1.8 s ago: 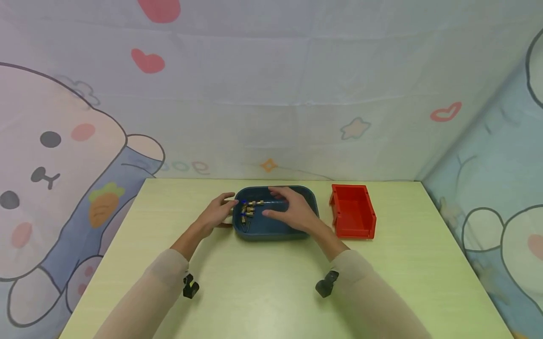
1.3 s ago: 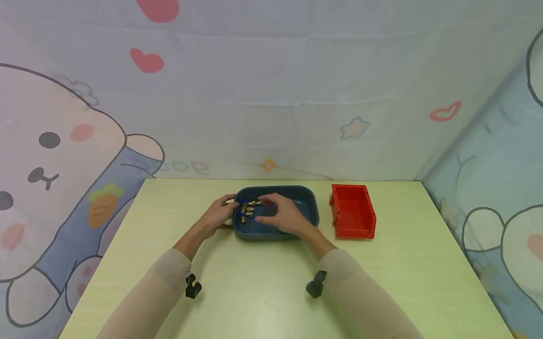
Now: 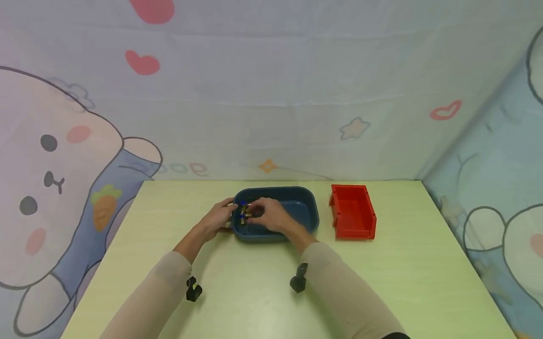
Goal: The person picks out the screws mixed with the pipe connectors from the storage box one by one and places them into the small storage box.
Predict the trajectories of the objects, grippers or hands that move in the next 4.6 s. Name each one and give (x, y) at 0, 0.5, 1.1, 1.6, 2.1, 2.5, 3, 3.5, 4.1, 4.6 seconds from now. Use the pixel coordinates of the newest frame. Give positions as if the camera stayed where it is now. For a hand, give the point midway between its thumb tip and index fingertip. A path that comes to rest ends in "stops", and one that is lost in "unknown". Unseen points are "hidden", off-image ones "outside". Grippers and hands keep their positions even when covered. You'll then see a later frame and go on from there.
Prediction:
small thin dark screw: hidden hidden hidden hidden hidden hidden (258, 215) (276, 205) (290, 197) (306, 192)
right hand: (248, 214) (248, 220) (249, 224) (252, 225) (252, 224) (255, 222) (261, 213) (278, 203) (292, 197) (306, 192)

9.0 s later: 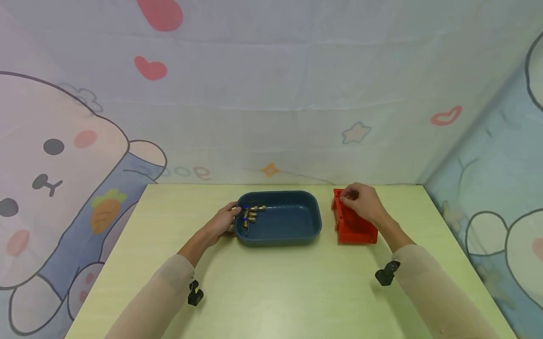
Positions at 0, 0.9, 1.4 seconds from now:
right hand: (336, 196) (300, 197) (287, 198)

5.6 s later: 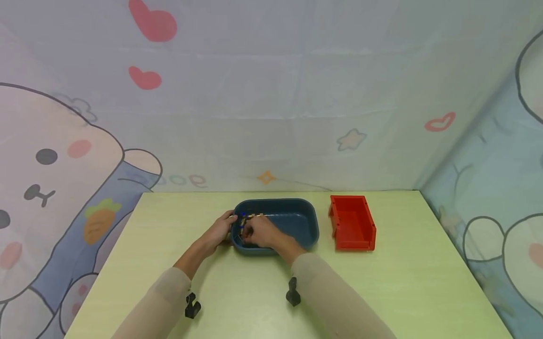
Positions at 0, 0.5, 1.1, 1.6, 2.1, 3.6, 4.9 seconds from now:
small thin dark screw: hidden hidden hidden hidden (266, 223) (297, 215) (324, 203)
right hand: (244, 236) (246, 236) (247, 234) (256, 227) (268, 222) (298, 215) (324, 203)

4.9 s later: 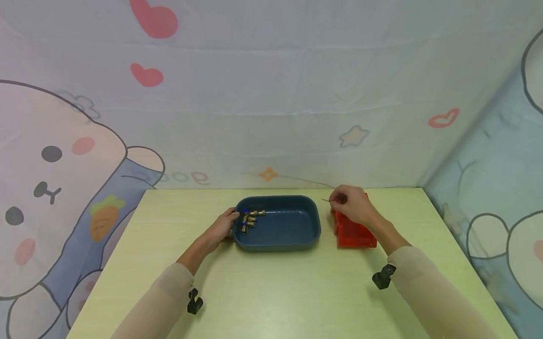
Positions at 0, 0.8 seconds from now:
small thin dark screw: (326, 201) (342, 198)
right hand: (326, 201) (341, 199)

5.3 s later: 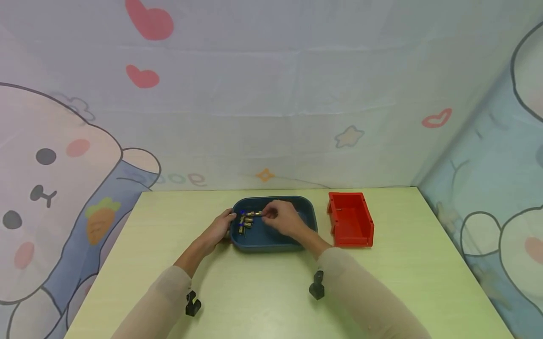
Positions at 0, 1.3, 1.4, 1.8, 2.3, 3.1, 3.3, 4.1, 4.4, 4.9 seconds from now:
small thin dark screw: (243, 234) hidden hidden hidden hidden hidden hidden hidden hidden (270, 221)
right hand: (262, 215) (242, 218) (242, 218) (243, 225) (244, 226) (244, 227) (245, 227) (253, 226) (258, 225) (273, 217)

